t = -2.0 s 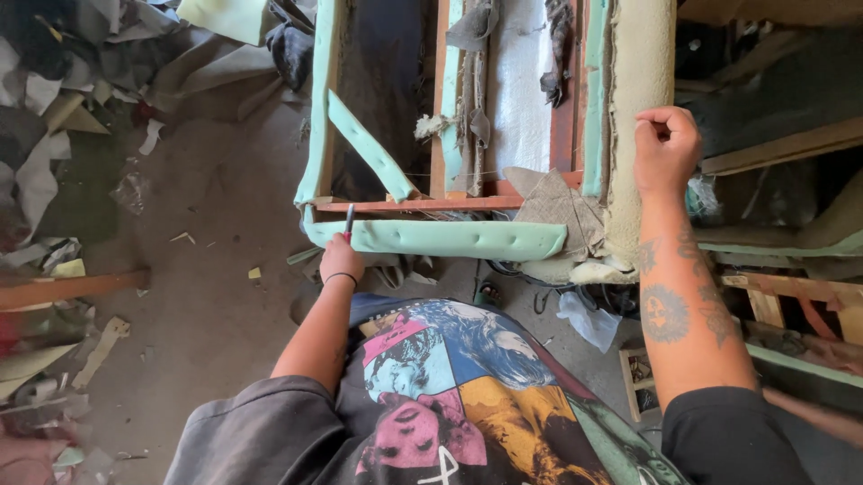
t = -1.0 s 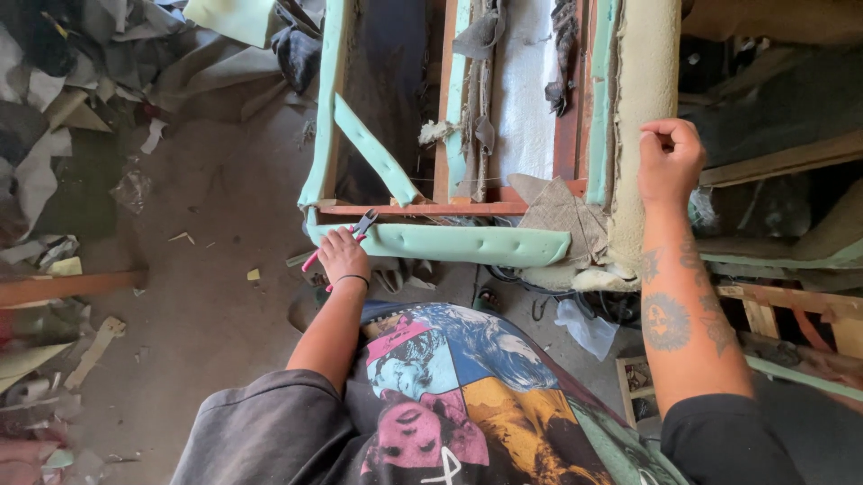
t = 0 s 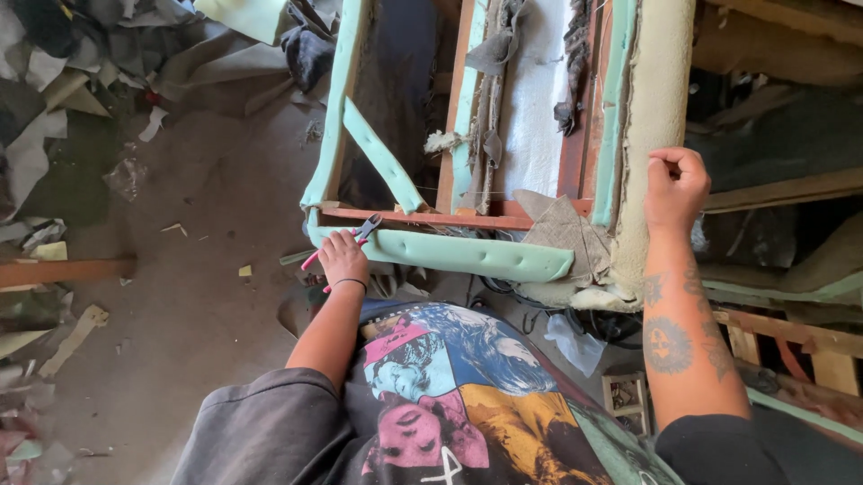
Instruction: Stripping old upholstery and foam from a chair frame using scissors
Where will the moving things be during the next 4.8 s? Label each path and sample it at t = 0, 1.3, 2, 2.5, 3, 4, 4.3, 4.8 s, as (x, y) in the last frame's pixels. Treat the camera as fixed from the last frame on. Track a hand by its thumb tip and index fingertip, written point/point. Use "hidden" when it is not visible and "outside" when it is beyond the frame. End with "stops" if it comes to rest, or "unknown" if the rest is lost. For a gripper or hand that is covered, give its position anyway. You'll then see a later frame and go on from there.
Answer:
pink-handled cutting pliers: (347, 242) (359, 244) (347, 246) (360, 231) (344, 234) (343, 225) (348, 234) (349, 233)
left hand: (354, 237)/(343, 234) (364, 253)/(366, 248) (355, 253)/(347, 247) (361, 245)/(363, 248) (347, 238)/(341, 247) (352, 234)/(347, 239) (358, 245)/(347, 243) (354, 242)/(347, 242)

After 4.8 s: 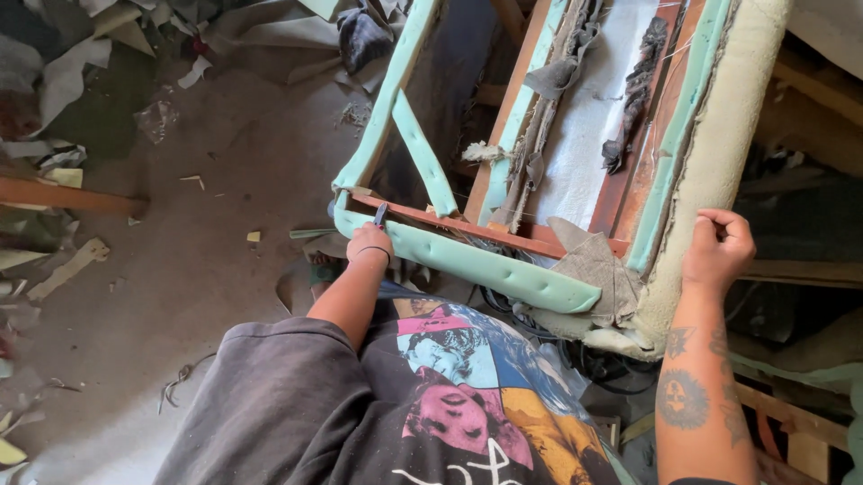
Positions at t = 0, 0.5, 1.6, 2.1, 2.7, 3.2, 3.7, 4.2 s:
pink-handled cutting pliers: (376, 225) (375, 222) (379, 229) (388, 235) (346, 229) (354, 226) (343, 225) (347, 219)
left hand: (380, 235)/(371, 234) (386, 242)/(375, 236) (385, 233)/(387, 235) (388, 232)/(393, 226) (350, 234)/(341, 228) (361, 226)/(352, 220) (352, 226)/(339, 224) (354, 224)/(341, 222)

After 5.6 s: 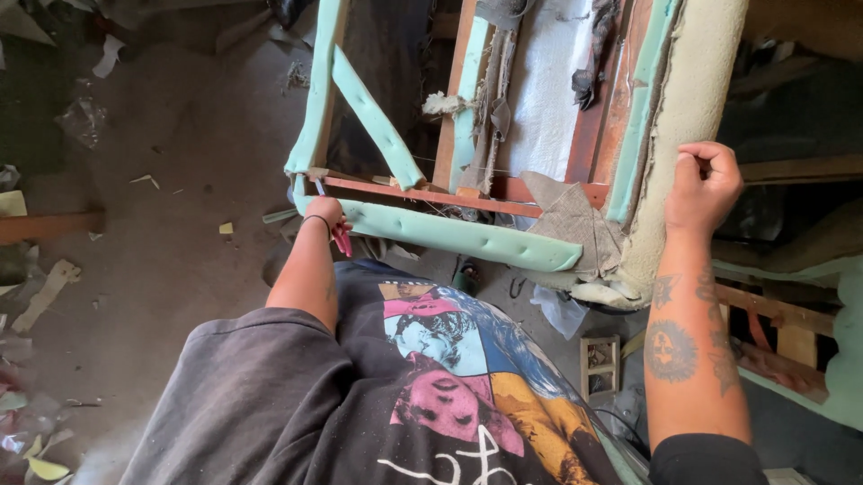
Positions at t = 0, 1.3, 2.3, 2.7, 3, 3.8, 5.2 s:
pink-handled cutting pliers: (330, 213) (298, 192) (309, 209) (305, 204) (302, 199) (320, 221) (327, 215)
left hand: (331, 210)/(339, 213) (304, 202)/(293, 198) (319, 211)/(312, 199) (311, 199)/(308, 193) (310, 194)/(306, 187) (334, 214)/(332, 218) (332, 243)/(318, 219)

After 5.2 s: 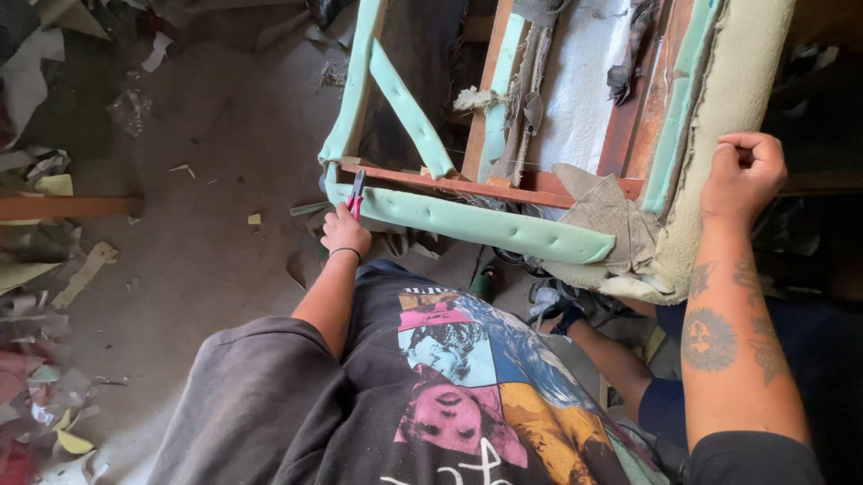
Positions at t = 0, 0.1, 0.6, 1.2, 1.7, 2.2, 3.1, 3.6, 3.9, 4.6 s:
pink-handled cutting pliers: (353, 202) (353, 203) (354, 200) (349, 186) (335, 180) (320, 212) (334, 184) (373, 198) (389, 221) (467, 266)
left hand: (356, 230)/(344, 205) (355, 229)/(340, 203) (355, 222)/(339, 196) (352, 209)/(340, 194) (334, 201)/(329, 180) (328, 230)/(325, 234) (349, 203)/(345, 191) (374, 222)/(373, 215) (401, 232)/(396, 230) (482, 281)/(473, 266)

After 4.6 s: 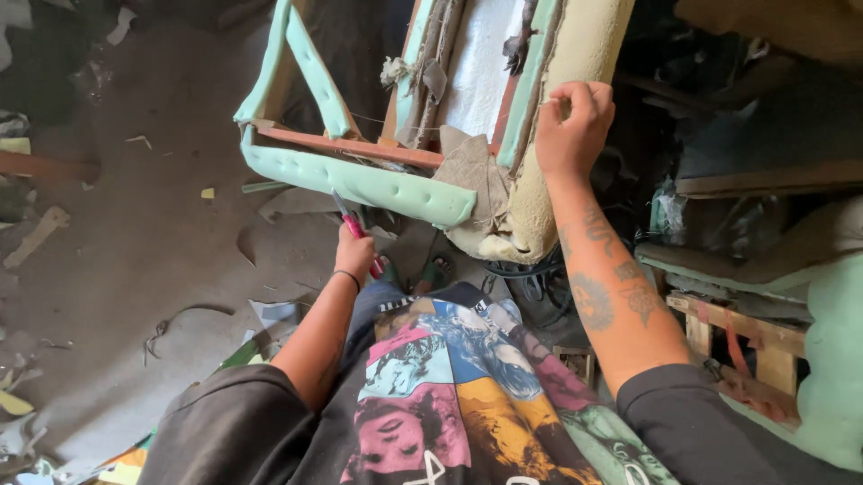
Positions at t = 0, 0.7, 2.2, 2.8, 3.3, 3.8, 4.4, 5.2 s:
pink-handled cutting pliers: (355, 229) (320, 209) (296, 302) (310, 280) (333, 262) (438, 262) (475, 238) (456, 268)
left hand: (368, 245)/(363, 230) (319, 220)/(315, 214) (313, 305)/(307, 293) (324, 280)/(322, 272) (346, 269)/(342, 256) (445, 283)/(434, 239) (476, 248)/(467, 236) (461, 289)/(451, 257)
right hand: (560, 108)/(553, 102) (569, 108)/(559, 101) (520, 191)/(522, 163) (519, 186)/(517, 167) (498, 224)/(513, 164) (514, 244)/(506, 185) (512, 250)/(511, 187) (510, 251)/(509, 191)

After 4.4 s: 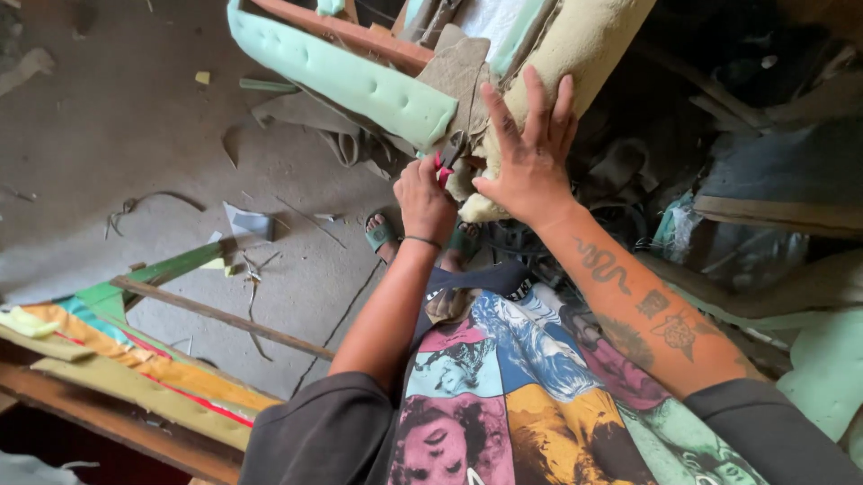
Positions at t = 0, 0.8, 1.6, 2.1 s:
pink-handled cutting pliers: (444, 164) (413, 191) (373, 202) (423, 215)
left hand: (442, 176)/(436, 159) (413, 217)/(411, 178) (400, 225)/(391, 195) (429, 233)/(420, 206)
right hand: (476, 181)/(485, 88) (473, 182)/(481, 92) (474, 174)/(471, 114) (481, 162)/(468, 155)

